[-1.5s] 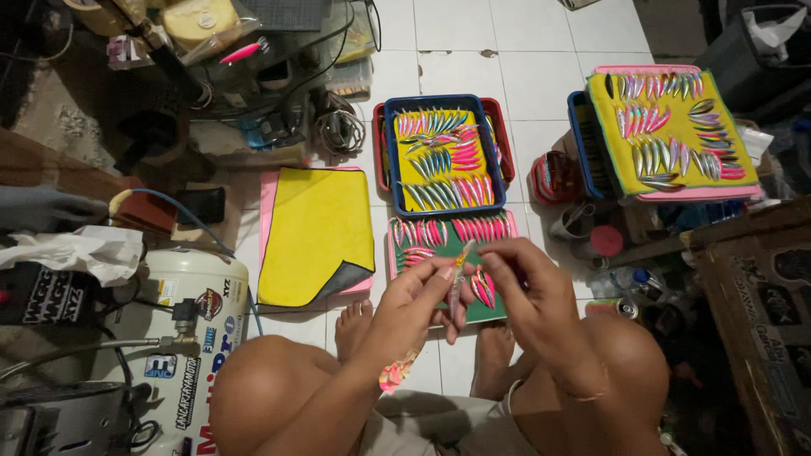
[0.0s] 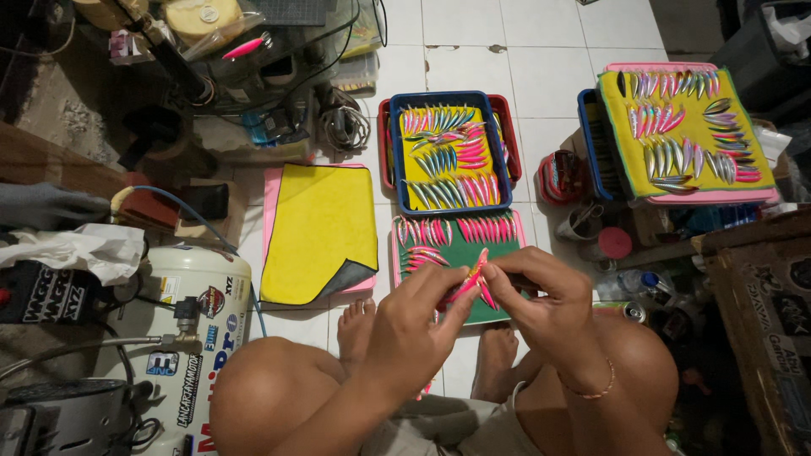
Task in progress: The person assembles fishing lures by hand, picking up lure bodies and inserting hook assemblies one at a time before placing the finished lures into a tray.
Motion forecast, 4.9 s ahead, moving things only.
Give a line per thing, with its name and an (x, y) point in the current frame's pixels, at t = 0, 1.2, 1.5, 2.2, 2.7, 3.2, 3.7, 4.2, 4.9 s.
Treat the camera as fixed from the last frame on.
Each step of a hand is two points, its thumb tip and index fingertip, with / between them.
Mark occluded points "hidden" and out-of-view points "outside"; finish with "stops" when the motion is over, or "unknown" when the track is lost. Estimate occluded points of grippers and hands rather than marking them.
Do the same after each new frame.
pink and silver fishing lure: (466, 282) (427, 252) (431, 251) (422, 272) (434, 280) (432, 295) (430, 286) (427, 276) (453, 287)
slim metal craft knife: hidden hidden (499, 290) (519, 273) (524, 275) (581, 262) (514, 334) (506, 338) (521, 297)
left hand: (475, 292)/(469, 275) (437, 261)/(448, 241) (445, 267)/(443, 245) (442, 279)/(448, 273) (457, 281)/(464, 275) (462, 290)/(471, 264) (462, 278)/(466, 256) (452, 275)/(434, 243) (461, 295)/(463, 272)
right hand: (484, 269)/(483, 276) (469, 285)/(460, 287) (453, 290)/(455, 282) (469, 271)/(466, 276) (482, 258)/(478, 257) (532, 230)/(532, 231) (479, 304)/(473, 305) (466, 313)/(459, 320) (477, 279)/(470, 270)

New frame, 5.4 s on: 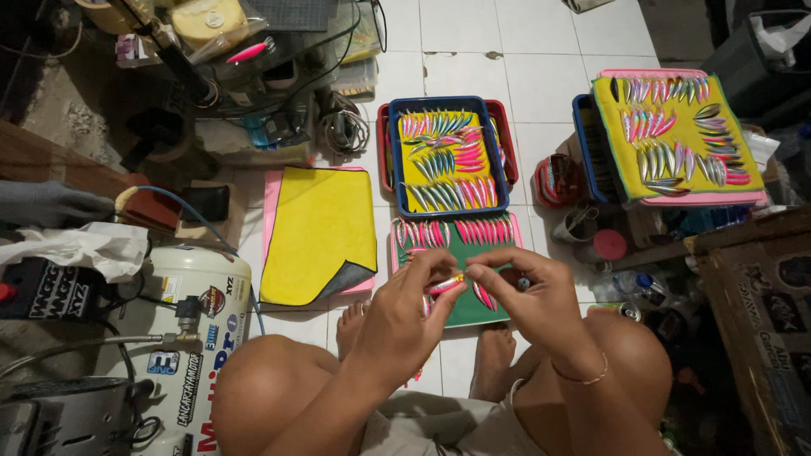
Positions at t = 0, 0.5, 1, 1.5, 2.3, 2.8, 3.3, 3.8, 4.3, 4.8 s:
pink and silver fishing lure: (444, 286) (428, 278) (439, 272) (452, 265) (458, 281) (464, 276) (468, 281) (472, 283) (635, 201) (527, 260)
slim metal craft knife: (523, 282) (544, 284) hidden hidden (502, 317) (507, 312) (516, 312) (528, 310) hidden hidden
left hand: (462, 289)/(453, 266) (458, 269)/(456, 256) (419, 250)/(423, 244) (435, 250)/(433, 241) (446, 269)/(447, 256) (435, 255)/(449, 257) (436, 259)/(441, 260) (453, 276)/(452, 270) (330, 242)/(321, 240) (338, 241)/(330, 216)
right hand: (470, 272)/(470, 268) (501, 260)/(488, 252) (454, 325)/(452, 321) (485, 302)/(482, 267) (457, 297)/(446, 284) (465, 294)/(453, 279) (473, 295)/(456, 288) (485, 289)/(463, 292) (624, 217)/(623, 212) (516, 262)/(521, 263)

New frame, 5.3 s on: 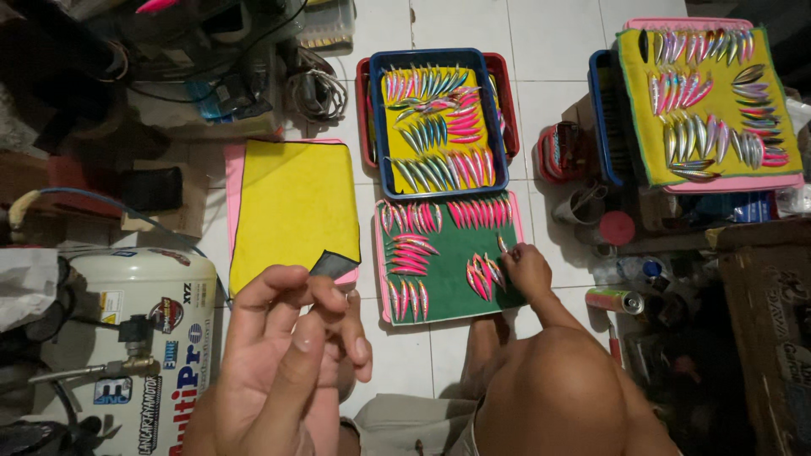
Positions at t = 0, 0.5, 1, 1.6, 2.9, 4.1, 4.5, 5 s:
pink and silver fishing lure: (495, 272) (495, 272) (494, 269) (522, 254) (454, 344) (420, 317) (418, 323) (420, 345)
slim metal craft knife: hidden hidden hidden hidden hidden hidden (521, 393) (534, 360)
left hand: (311, 329)/(303, 280) (320, 332)/(310, 281) (325, 328)/(318, 278) (357, 320)/(364, 294) (462, 366)/(464, 335) (451, 355)/(447, 298) (451, 356)/(440, 302) (450, 379)/(451, 363)
right hand: (506, 254)/(514, 262) (515, 250)/(520, 258) (489, 266)/(499, 274) (520, 243)/(526, 246) (499, 338)/(489, 321) (475, 349)/(469, 352) (451, 375)/(450, 360) (456, 360)/(453, 363)

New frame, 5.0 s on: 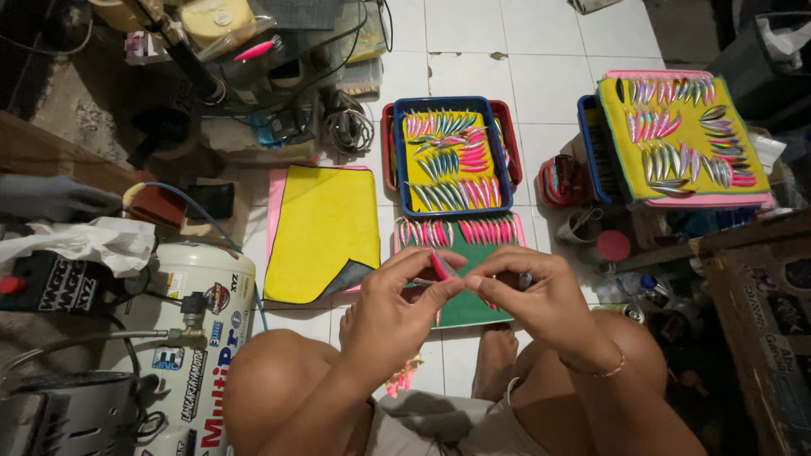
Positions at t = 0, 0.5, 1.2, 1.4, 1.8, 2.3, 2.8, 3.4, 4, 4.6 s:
pink and silver fishing lure: (442, 267) (436, 271) (442, 269) (444, 272) (447, 247) (434, 249) (428, 248) (433, 241) (466, 274) hidden
slim metal craft knife: (525, 279) (527, 279) (538, 263) (556, 256) (557, 304) (494, 334) (491, 335) (518, 314) (544, 293) (560, 267)
left hand: (464, 278)/(465, 274) (435, 286)/(459, 273) (455, 272)/(457, 259) (457, 273)/(469, 266) (446, 253)/(459, 240) (451, 248)/(454, 220) (441, 244)/(441, 224) (425, 242)/(441, 230) (475, 280)/(481, 258) (453, 285)/(483, 260)
right hand: (468, 281)/(466, 286) (472, 272)/(472, 278) (491, 245)/(487, 253) (511, 234)/(503, 239) (520, 266)/(511, 269) (410, 371)/(404, 358) (410, 376)/(399, 362) (445, 380)/(447, 360) (502, 257)/(496, 244) (499, 261)/(504, 265)

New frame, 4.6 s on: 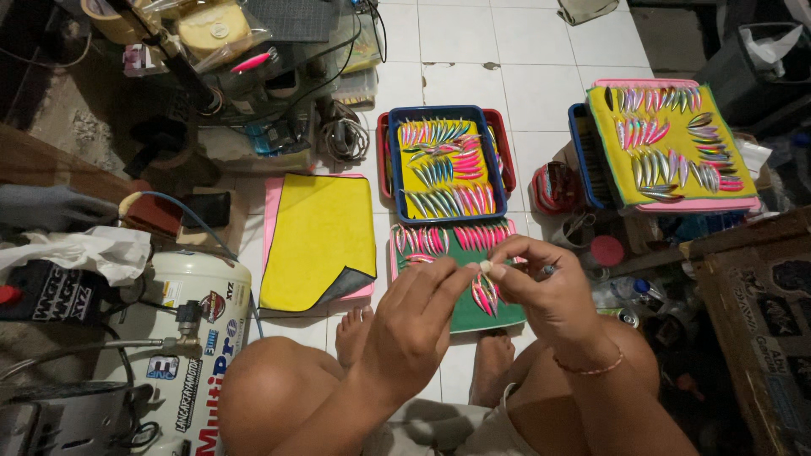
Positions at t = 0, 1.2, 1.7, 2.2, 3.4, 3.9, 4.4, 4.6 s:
pink and silver fishing lure: hidden hidden (410, 264) (437, 252) (432, 294) (447, 280) (456, 279) (449, 282)
slim metal craft knife: (549, 270) (516, 312) (510, 337) (465, 365) (530, 278) (532, 269) stops
left hand: (444, 288)/(473, 263) (458, 286)/(462, 262) (432, 257)/(433, 235) (439, 254)/(448, 230) (459, 275)/(459, 255) (468, 279)/(462, 255) (449, 271)/(464, 263) (442, 263)/(462, 268)
right hand: (489, 265)/(494, 268) (467, 283)/(480, 270) (461, 326)/(456, 325) (404, 355)/(417, 347) (473, 260)/(471, 259) (478, 261)/(474, 259) (478, 264)/(476, 272) (479, 267)/(475, 274)

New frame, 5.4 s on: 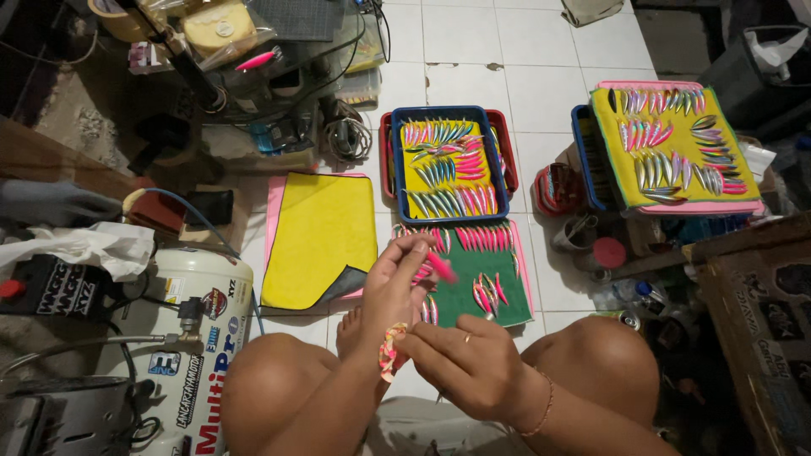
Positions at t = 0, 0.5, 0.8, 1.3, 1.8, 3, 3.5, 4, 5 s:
pink and silver fishing lure: (438, 266) (450, 262) (450, 265) (457, 268) (452, 262) (435, 261) (439, 264) (479, 237) (509, 265)
slim metal craft knife: (504, 287) (486, 302) (491, 311) (501, 314) hidden hidden (489, 304) (522, 276) hidden
left hand: (423, 245)/(428, 244) (423, 242)/(433, 236) (440, 254)/(441, 255) (359, 223)/(375, 236) (433, 250)/(439, 246) (412, 247)/(422, 246) (415, 254)/(436, 256) (292, 223)/(328, 245) (309, 219)/(325, 260)
right hand: (418, 356)/(401, 336) (450, 279)/(458, 247) (449, 282)/(443, 265) (457, 287)/(454, 268) (456, 268)/(448, 253) (441, 276)/(450, 250) (446, 281)/(439, 261) (484, 250)/(472, 233) (507, 268)/(509, 274)

